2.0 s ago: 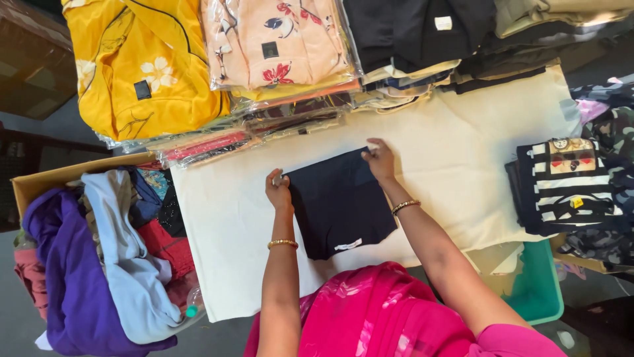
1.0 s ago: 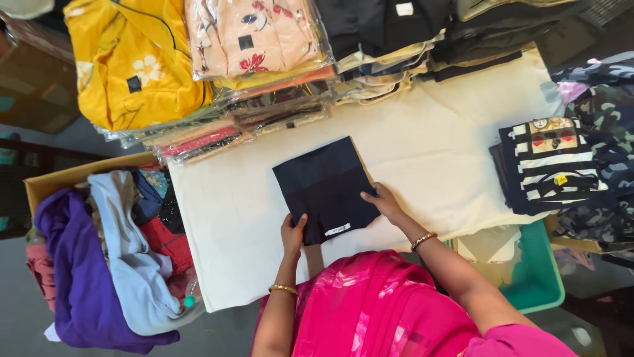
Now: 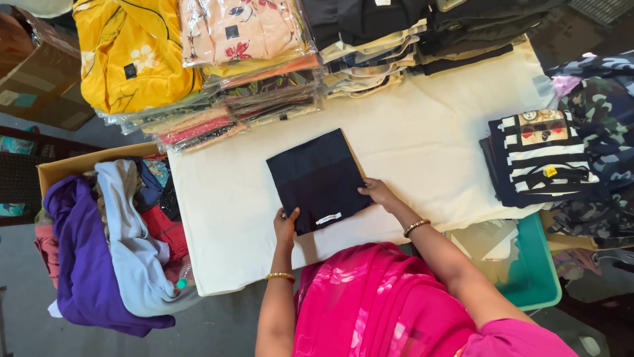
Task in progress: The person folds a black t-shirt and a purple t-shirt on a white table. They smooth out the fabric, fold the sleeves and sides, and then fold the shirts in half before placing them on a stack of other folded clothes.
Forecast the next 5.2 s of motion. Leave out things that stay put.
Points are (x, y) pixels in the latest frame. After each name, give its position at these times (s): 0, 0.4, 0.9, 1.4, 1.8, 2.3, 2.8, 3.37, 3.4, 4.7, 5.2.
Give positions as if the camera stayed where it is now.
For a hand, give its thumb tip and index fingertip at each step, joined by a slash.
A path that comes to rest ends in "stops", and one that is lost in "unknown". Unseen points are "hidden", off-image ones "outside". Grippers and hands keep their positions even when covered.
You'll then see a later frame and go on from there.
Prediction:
left hand: (297, 208)/(292, 204) (312, 188)/(306, 171) (307, 170)/(302, 152) (293, 174)/(284, 159) (294, 216)/(283, 208) (295, 216)/(295, 216) (293, 216)/(297, 218) (292, 210)/(285, 203) (294, 208)/(286, 197) (300, 173)/(292, 155) (301, 202)/(291, 186)
right hand: (358, 189)/(359, 180) (324, 200)/(316, 177) (315, 175)/(310, 154) (336, 166)/(337, 143) (357, 190)/(361, 176) (360, 190)/(370, 184) (360, 191)/(365, 190) (343, 196)/(343, 177) (337, 199)/(337, 177) (327, 167)/(324, 146) (348, 185)/(345, 165)

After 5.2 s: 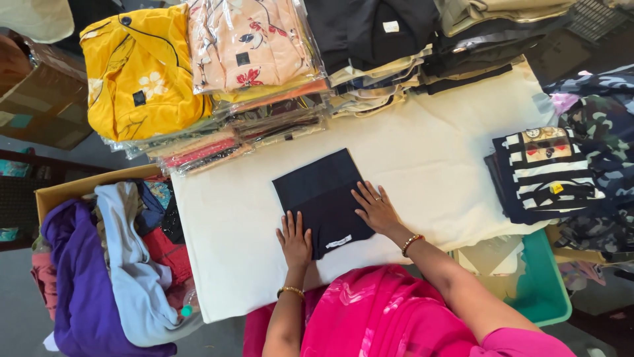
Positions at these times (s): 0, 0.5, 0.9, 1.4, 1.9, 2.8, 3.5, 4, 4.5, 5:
black t-shirt with white label: (324, 203) (327, 199) (326, 199) (327, 199) (394, 64) outside outside outside outside outside
left hand: (308, 228)/(298, 212) (310, 236)/(287, 230) (304, 228)/(302, 225) (307, 226)/(306, 217) (323, 96)/(324, 72) outside outside outside (361, 22)/outside (271, 194)/(271, 188)
right hand: (356, 210)/(353, 189) (370, 216)/(372, 198) (363, 208)/(366, 202) (361, 207)/(358, 200) (476, 66)/(460, 31) outside outside outside outside (372, 110)/(366, 99)

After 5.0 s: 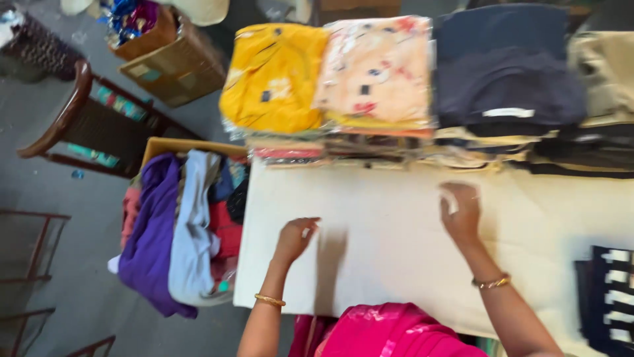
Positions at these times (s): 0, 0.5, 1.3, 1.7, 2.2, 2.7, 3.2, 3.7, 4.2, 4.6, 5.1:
purple t-shirt: (154, 233) (154, 233) (156, 229) (140, 235) (273, 267) (336, 272) (402, 287) outside (499, 211) (382, 223) (377, 223)
left hand: (315, 228)/(318, 222) (221, 261)/(213, 256) (170, 237)/(153, 237) (140, 227)/(140, 233) (411, 286)/(419, 271) (326, 250)/(314, 226) (319, 280)/(313, 266) outside (382, 265)/(375, 242) (292, 255)/(281, 245) (322, 279)/(320, 267)
right hand: (442, 197)/(442, 186) (369, 263)/(374, 226) (370, 268)/(372, 225) (365, 268)/(368, 222) (421, 252)/(418, 247) (405, 280)/(407, 266) (507, 264)/(513, 261) unknown

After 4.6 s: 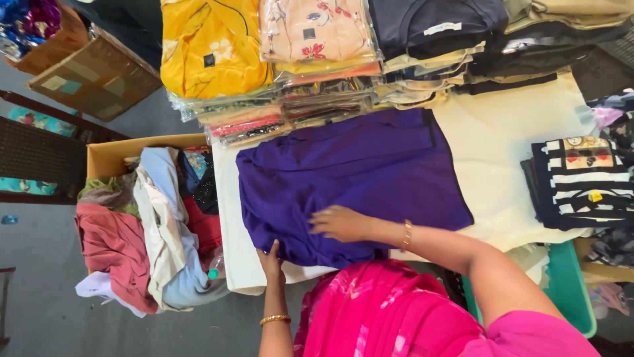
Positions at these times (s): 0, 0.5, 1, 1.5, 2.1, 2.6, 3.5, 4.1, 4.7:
left hand: (276, 240)/(263, 235) (311, 254)/(307, 243) (350, 242)/(349, 237) (358, 245)/(359, 244) (298, 183)/(296, 169) (306, 215)/(285, 204) (279, 239)/(275, 234) (280, 257)/(273, 257) (289, 245)/(284, 237)
right hand: (328, 236)/(312, 229) (433, 234)/(423, 228) (392, 253)/(388, 233) (376, 271)/(364, 247) (375, 149)/(370, 134) (454, 234)/(444, 211) (460, 212)/(465, 200) (464, 193)/(471, 186) (419, 181)/(426, 162)

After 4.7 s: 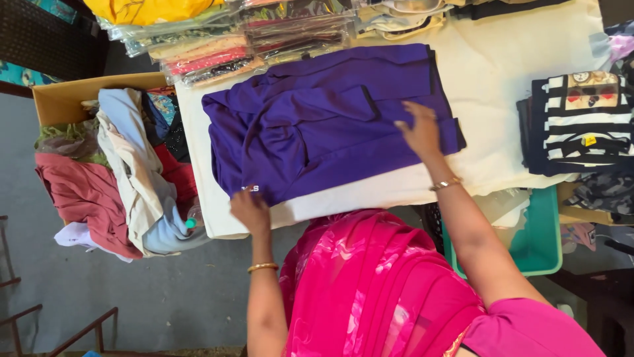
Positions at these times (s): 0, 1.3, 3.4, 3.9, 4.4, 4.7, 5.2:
right hand: (400, 122)/(410, 99) (460, 127)/(469, 116) (386, 179)/(386, 160) (386, 169)/(384, 149) (443, 122)/(444, 110) (434, 129)/(441, 110) (437, 104)/(447, 83)

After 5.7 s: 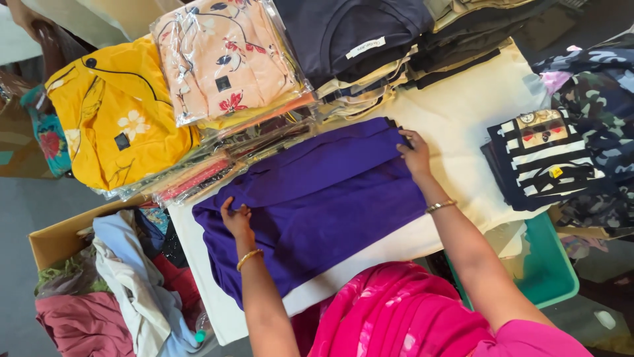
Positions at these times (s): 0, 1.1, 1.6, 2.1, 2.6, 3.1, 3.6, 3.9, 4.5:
purple t-shirt: (312, 203) (314, 210) (315, 219) (336, 207) (334, 195) (325, 199) (331, 198) stops
left hand: (244, 205)/(232, 199) (248, 248)/(245, 228) (236, 233)/(227, 212) (231, 219)/(222, 209) (285, 239)/(272, 217) (265, 242)/(265, 230) (235, 207)/(228, 202) (236, 214)/(231, 201) (240, 214)/(222, 204)
right hand: (397, 147)/(400, 134) (397, 133)/(395, 124) (390, 151)/(382, 134) (427, 145)/(433, 132) (392, 207)/(392, 179) (410, 172)/(417, 162) (430, 183)/(428, 163) (435, 178)/(432, 158) (408, 153)/(412, 133)

